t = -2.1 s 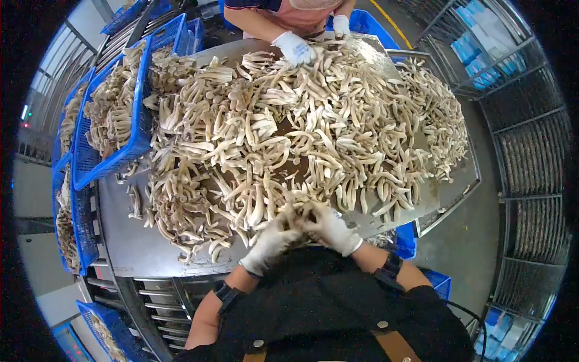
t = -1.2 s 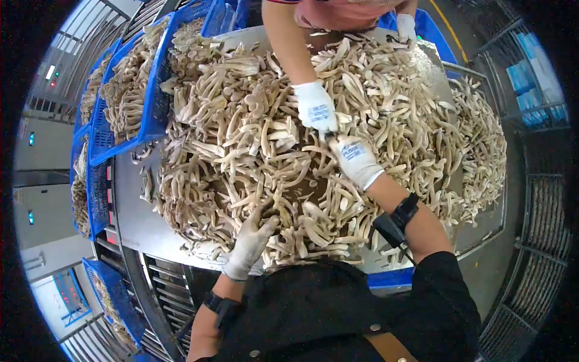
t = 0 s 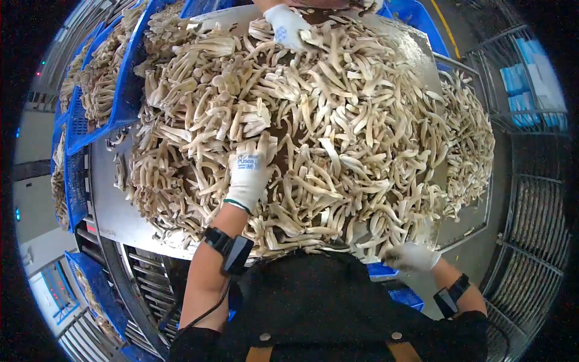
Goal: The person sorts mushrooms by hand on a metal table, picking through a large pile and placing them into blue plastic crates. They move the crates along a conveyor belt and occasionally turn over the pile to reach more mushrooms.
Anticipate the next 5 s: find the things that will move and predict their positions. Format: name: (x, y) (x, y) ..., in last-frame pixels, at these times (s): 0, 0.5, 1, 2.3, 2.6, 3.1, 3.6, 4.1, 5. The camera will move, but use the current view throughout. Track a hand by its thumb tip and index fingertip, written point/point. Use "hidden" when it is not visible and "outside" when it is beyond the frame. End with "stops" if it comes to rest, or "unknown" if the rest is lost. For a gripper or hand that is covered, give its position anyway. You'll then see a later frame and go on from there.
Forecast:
long-stemmed mushroom cluster: (256, 149) (272, 202) (275, 236) hidden hidden hidden hidden hidden hidden
heap of loose mushrooms: hidden hidden hidden (327, 228) (327, 228) (338, 189) (371, 167) stops
handful of loose mushrooms: hidden hidden hidden hidden hidden (308, 276) (308, 276) (325, 226) hidden
left hand: (270, 168)/(266, 136) (267, 224)/(257, 186) (284, 238)/(284, 229) (288, 235)/(292, 219) (215, 218)/(204, 202) (315, 190)/(307, 168) (249, 235)/(234, 208) (300, 223)/(289, 190) (285, 264)/(281, 258)
right hand: (392, 269)/(388, 260) (307, 192)/(284, 184) (313, 234)/(308, 212) (430, 208)/(437, 201) (418, 268)/(424, 253) (315, 250)/(310, 235) (418, 170)/(418, 164) (416, 168)/(419, 162) (299, 265)/(289, 252)

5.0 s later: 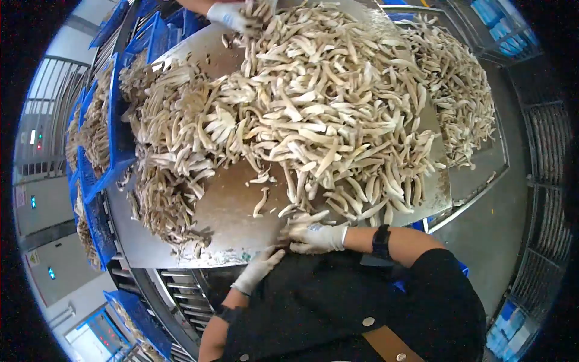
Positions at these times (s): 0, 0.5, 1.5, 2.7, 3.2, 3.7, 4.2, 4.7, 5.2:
heap of loose mushrooms: (312, 131) (298, 93) hidden hidden hidden hidden hidden hidden hidden
pale thick-stemmed mushroom cluster: (222, 125) (222, 125) (230, 183) (220, 153) (227, 135) (202, 144) hidden hidden hidden
beige mushroom cluster: hidden hidden hidden hidden hidden hidden (159, 164) (154, 158) (200, 188)
left hand: (280, 251)/(279, 246) (254, 247)/(256, 238) (222, 196)/(232, 190) (218, 181)/(230, 175) (223, 155)/(227, 154) (220, 169)/(230, 164) (194, 194)/(194, 187) (155, 160)/(162, 158) (202, 196)/(210, 187)
right hand: (293, 249)/(281, 237) (301, 131)/(296, 111) (240, 198)/(241, 175) (231, 155)/(235, 137) (237, 123)/(226, 120) (236, 149)/(248, 117) (241, 228)/(233, 209) (166, 152)/(168, 136) (214, 202)/(217, 175)

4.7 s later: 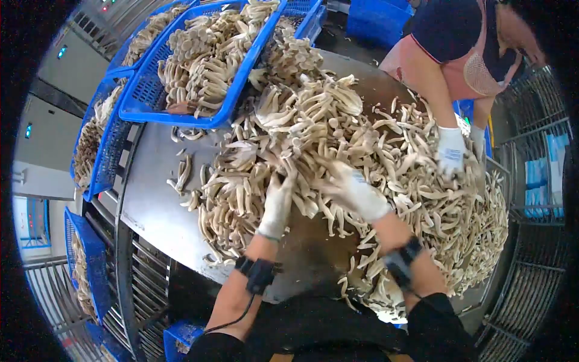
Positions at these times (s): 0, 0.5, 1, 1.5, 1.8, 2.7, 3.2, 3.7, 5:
beige mushroom cluster: (288, 167) (337, 245) (358, 268) (371, 269) (355, 268) (350, 281) (362, 293) (366, 287) (365, 256)
left hand: (294, 175)/(286, 170) (344, 258)/(348, 250) (347, 277)/(349, 260) (358, 275)/(362, 261) (358, 279)/(363, 266) (351, 278)/(351, 272) (360, 291)/(364, 280) (368, 297)/(373, 287) (374, 273)/(372, 264)
right hand: (324, 185)/(328, 165) (346, 266)/(351, 239) (369, 279)/(371, 259) (393, 279)/(393, 268) (389, 271)/(386, 260) (380, 293)/(385, 277) (384, 296)/(384, 287) (374, 287)/(373, 267) (381, 257)/(382, 240)

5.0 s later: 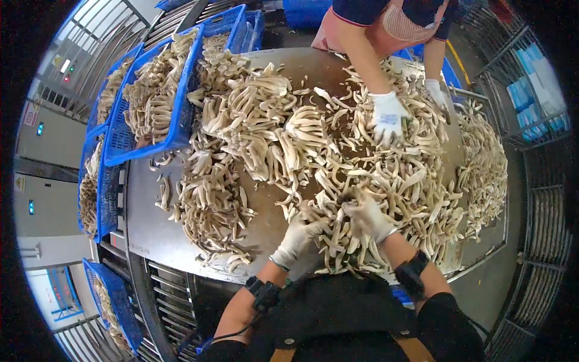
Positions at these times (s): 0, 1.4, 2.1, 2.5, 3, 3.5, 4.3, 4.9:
brown-capped mushroom cluster: (256, 161) (256, 161) (256, 161) (256, 161) (256, 161) (256, 161) (246, 156) (269, 200)
left hand: (331, 228)/(330, 221) (289, 200)/(283, 189) (293, 204)/(291, 196) (301, 206)/(293, 182) (286, 173)/(278, 158) (290, 221)/(290, 209) (266, 166)/(247, 151) (282, 226)/(265, 194)
right hand: (337, 212)/(339, 196) (306, 165)/(316, 161) (298, 159)/(304, 150) (316, 178)/(315, 158) (320, 176)/(320, 173) (377, 268)/(378, 253) (341, 221)/(337, 208) (278, 218)/(287, 200)

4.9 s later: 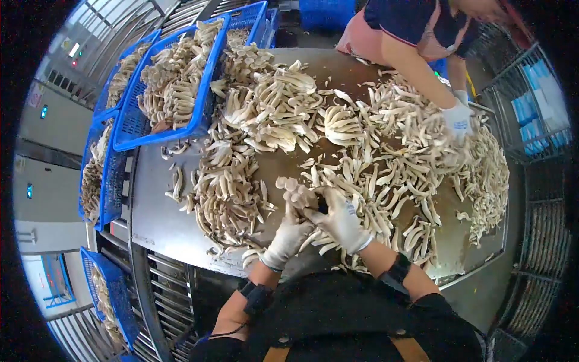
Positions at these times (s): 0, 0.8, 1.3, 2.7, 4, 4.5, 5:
brown-capped mushroom cluster: (298, 194) (349, 233) (351, 233) hidden hidden hidden hidden
beige mushroom clump: hidden hidden hidden (289, 141) (349, 223) (332, 224) (323, 223)
left hand: (311, 220)/(294, 187) (351, 260)/(344, 230) (353, 246)/(350, 232) (296, 157)/(293, 150) (357, 247)/(354, 226) (330, 235)/(335, 232) (316, 230)/(319, 224)
right hand: (310, 211)/(318, 194) (350, 252)/(355, 227) (358, 241)/(356, 225) (298, 149)/(303, 142) (357, 238)/(359, 221) (347, 240)/(346, 233) (338, 225)/(343, 207)

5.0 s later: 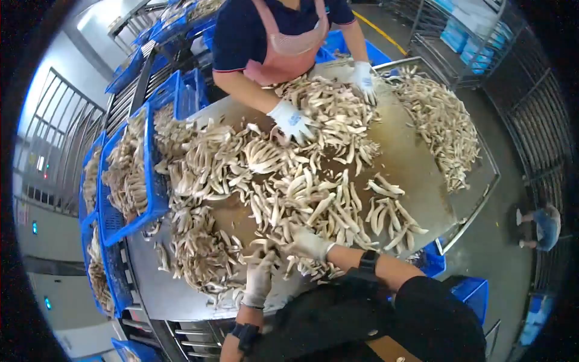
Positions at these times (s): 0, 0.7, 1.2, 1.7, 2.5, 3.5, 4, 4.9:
fan-shaped mushroom cluster: (264, 156) (261, 154) (260, 201) (258, 248) (271, 254) (257, 239) (268, 248) (264, 254)
left hand: (263, 253)/(265, 247) (260, 159)/(244, 150) (265, 206)/(267, 194) (260, 250)/(269, 242) (273, 265)/(272, 255) (260, 244)/(269, 239) (269, 258)/(275, 253) (280, 262)/(275, 256)
right hand: (283, 241)/(283, 224) (319, 212)/(324, 205) (264, 202)/(265, 186) (279, 251)/(273, 237) (277, 261)/(271, 250) (278, 228)/(274, 221) (281, 256)/(278, 246) (281, 252)/(278, 238)

